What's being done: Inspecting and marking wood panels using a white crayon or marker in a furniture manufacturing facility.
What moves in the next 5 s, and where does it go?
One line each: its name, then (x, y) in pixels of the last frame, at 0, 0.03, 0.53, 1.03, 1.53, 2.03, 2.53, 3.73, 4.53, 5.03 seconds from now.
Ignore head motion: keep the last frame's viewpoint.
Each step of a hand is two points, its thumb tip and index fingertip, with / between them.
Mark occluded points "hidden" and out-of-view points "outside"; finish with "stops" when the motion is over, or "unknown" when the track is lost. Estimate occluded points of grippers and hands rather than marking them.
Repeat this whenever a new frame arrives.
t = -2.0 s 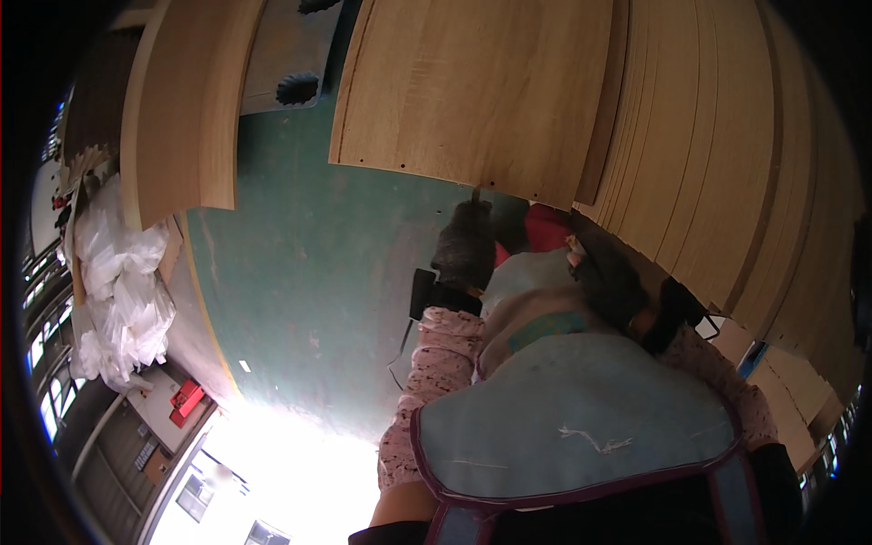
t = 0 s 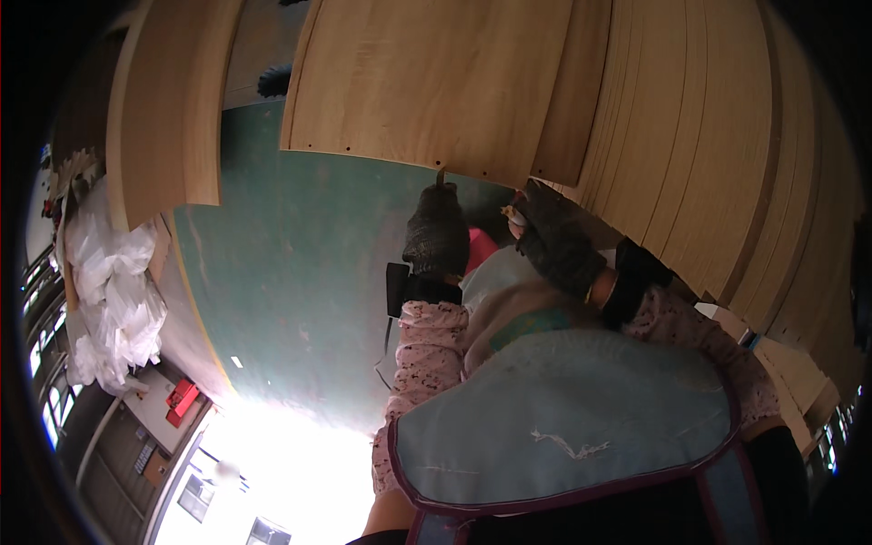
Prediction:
small metal scraper blade: (440, 178) (439, 179) (444, 181) (475, 191) (468, 186) (462, 181) (465, 183) (478, 189) (488, 218) (481, 189)
white and tan crayon bundle: (512, 215) (511, 215) (510, 217) (539, 239) (544, 239) (549, 240) (548, 238) (555, 242) stops
left hand: (459, 202)/(456, 192) (460, 201)/(457, 191) (452, 204)/(454, 191) (476, 198)/(494, 212) (470, 190)/(482, 200) (467, 193)/(476, 198) (475, 188)/(480, 191) (470, 199)/(491, 201) (481, 221)/(496, 230) (478, 200)/(485, 207)
right hand: (520, 228)/(517, 189) (520, 229)/(516, 190) (519, 232)/(519, 189) (544, 257)/(537, 229) (549, 257)/(543, 230) (550, 255)/(546, 232) (556, 251)/(544, 228) (558, 255)/(551, 235) (558, 256)/(549, 243) (562, 253)/(554, 236)

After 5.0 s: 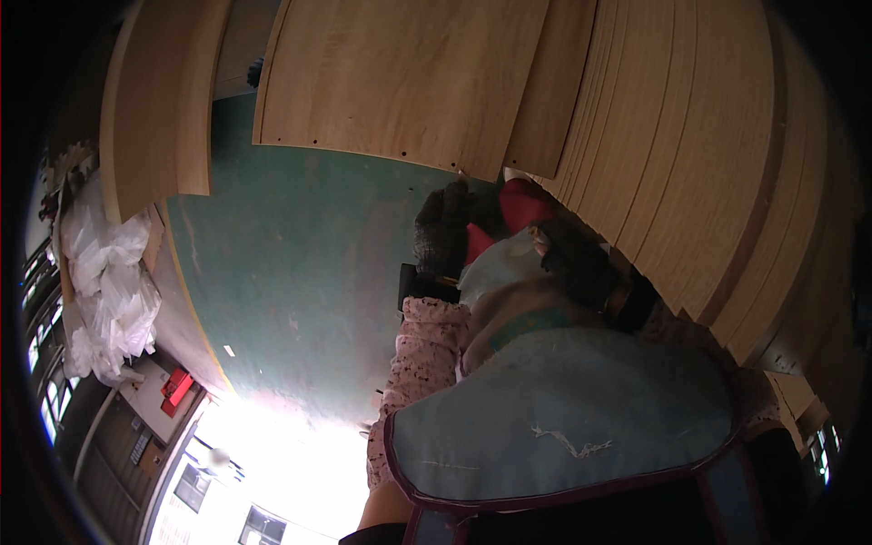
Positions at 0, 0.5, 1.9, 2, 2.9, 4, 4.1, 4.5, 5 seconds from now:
small metal scraper blade: (461, 178) (490, 190) hidden hidden hidden (488, 209) (480, 196) (450, 183) (457, 181)
left hand: (457, 190)/(465, 198) (482, 213)/(483, 200) (477, 200)/(479, 197) (479, 200)/(481, 198) (482, 203)/(476, 199) (488, 220)/(479, 215) (496, 219)/(489, 209) (461, 196)/(472, 192) (443, 194)/(453, 187)

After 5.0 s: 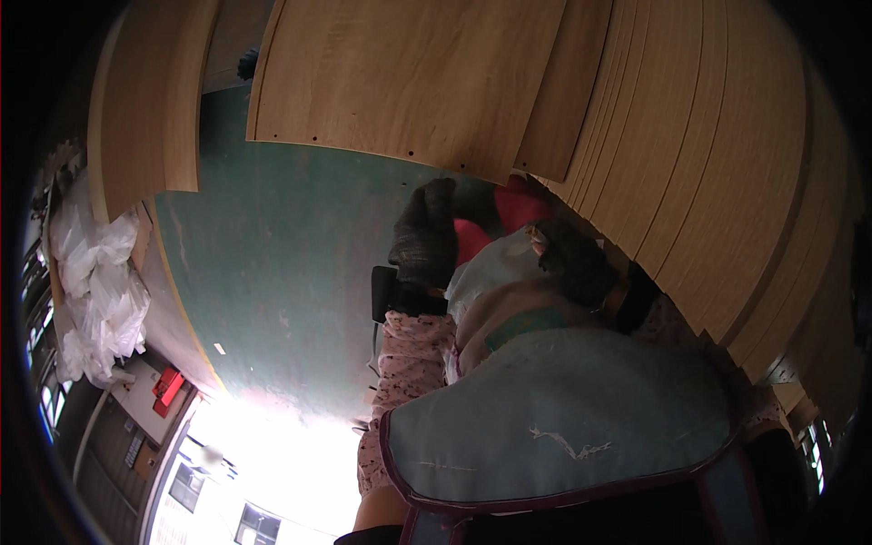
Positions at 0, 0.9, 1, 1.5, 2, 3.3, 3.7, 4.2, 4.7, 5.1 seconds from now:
left hand: (440, 193)/(449, 186) (453, 190)/(443, 179) (455, 193)/(444, 186) (457, 192)/(445, 185) (457, 196)/(447, 190) (458, 200)/(447, 199) (466, 205)/(456, 199) (476, 206)/(482, 197) (471, 195)/(458, 177) (453, 179)/(471, 189)

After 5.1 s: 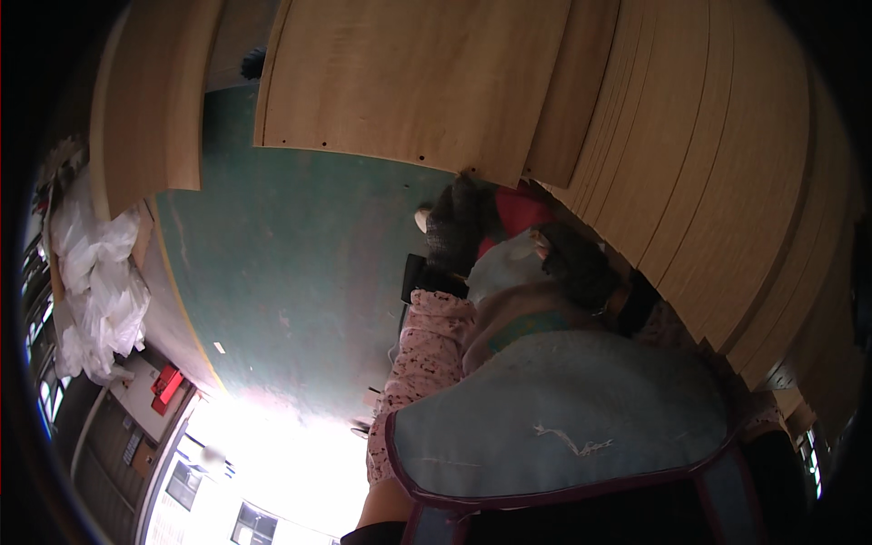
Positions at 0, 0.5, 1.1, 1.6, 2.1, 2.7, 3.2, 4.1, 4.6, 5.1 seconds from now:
small metal scraper blade: (466, 174) (466, 177) (464, 178) (462, 178) (433, 192) (315, 125) (363, 97) (477, 151) (471, 146) (475, 151)
white and tan crayon bundle: (538, 240) (537, 239) (530, 236) (530, 236) (528, 225) (502, 224) (433, 255) (330, 243) (334, 241) (335, 237)
left hand: (460, 183)/(477, 192) (459, 190)/(479, 208) (495, 227)/(484, 216) (484, 202)/(475, 191) (472, 218)/(451, 186) (306, 140)/(319, 134) (344, 101)/(353, 96) (473, 145)/(484, 139) (471, 138)/(479, 134) (476, 145)/(484, 137)
right hand: (544, 252)/(535, 234) (542, 255)/(534, 231) (535, 250)/(530, 233) (534, 250)/(530, 229) (527, 233)/(522, 218) (493, 228)/(485, 227) (422, 266)/(424, 260) (327, 243)/(325, 239) (334, 240)/(327, 236) (333, 235)/(328, 233)

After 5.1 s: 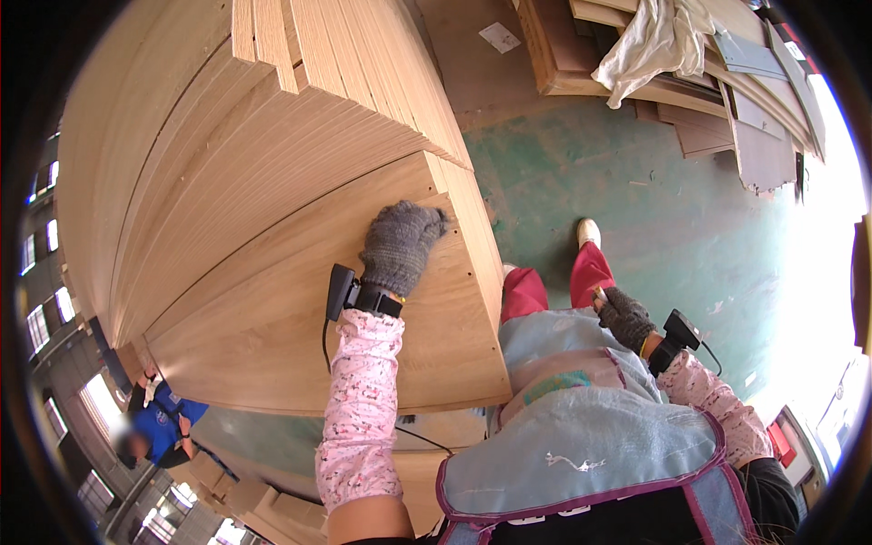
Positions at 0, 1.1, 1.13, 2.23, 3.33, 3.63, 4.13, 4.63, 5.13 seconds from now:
small metal scraper blade: (448, 222) (452, 236) (452, 242) (451, 251) hidden hidden hidden hidden (442, 196)
white and tan crayon bundle: (599, 296) (596, 298) (596, 299) (598, 302) (560, 262) (551, 275) (535, 266) (511, 308) (502, 312)
left hand: (442, 226)/(434, 223) (446, 247)/(443, 238) (445, 248)/(442, 239) (442, 259)/(439, 253) (474, 262)/(466, 256) (475, 263)/(466, 256) (443, 261)/(438, 259) (432, 213)/(424, 208) (432, 204)/(429, 197)
right hand: (597, 299)/(599, 304) (596, 303)/(597, 304) (596, 303)/(597, 303) (597, 301)/(599, 309) (559, 265)/(561, 267) (550, 277)/(553, 277) (542, 277)/(543, 274) (507, 318)/(509, 313) (489, 327)/(499, 314)

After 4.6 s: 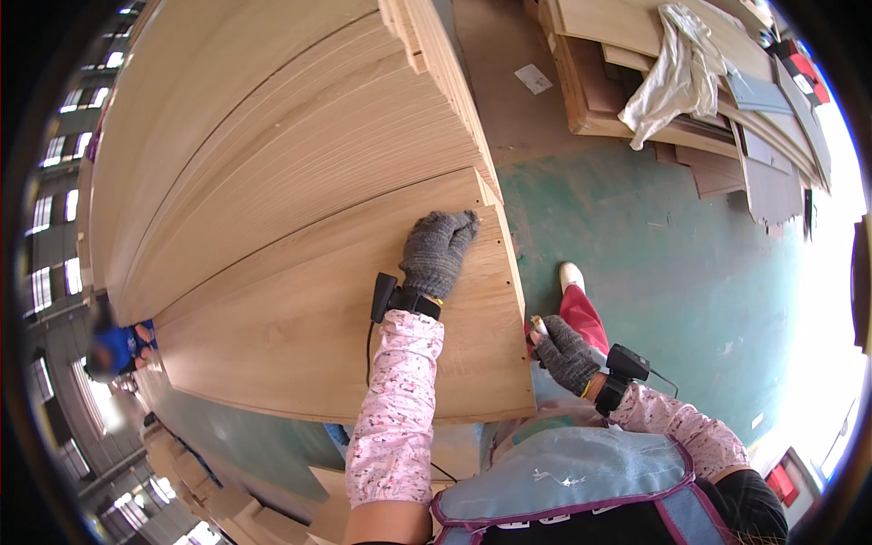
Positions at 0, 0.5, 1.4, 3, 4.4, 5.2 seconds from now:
small metal scraper blade: hidden (484, 213) (484, 216) (482, 210) (493, 252) (543, 353)
white and tan crayon bundle: (538, 326) (529, 330) (525, 336) (520, 333) (533, 328) (559, 339)
left hand: (474, 227)/(466, 223) (475, 219)/(471, 212) (473, 214)/(466, 212) (475, 224)/(475, 206) (487, 271)/(493, 258) (528, 371)/(530, 346)
right hand: (534, 334)/(535, 331) (516, 342)/(525, 333) (510, 350)/(521, 336) (509, 347)/(516, 334) (522, 341)/(528, 329) (558, 352)/(552, 322)

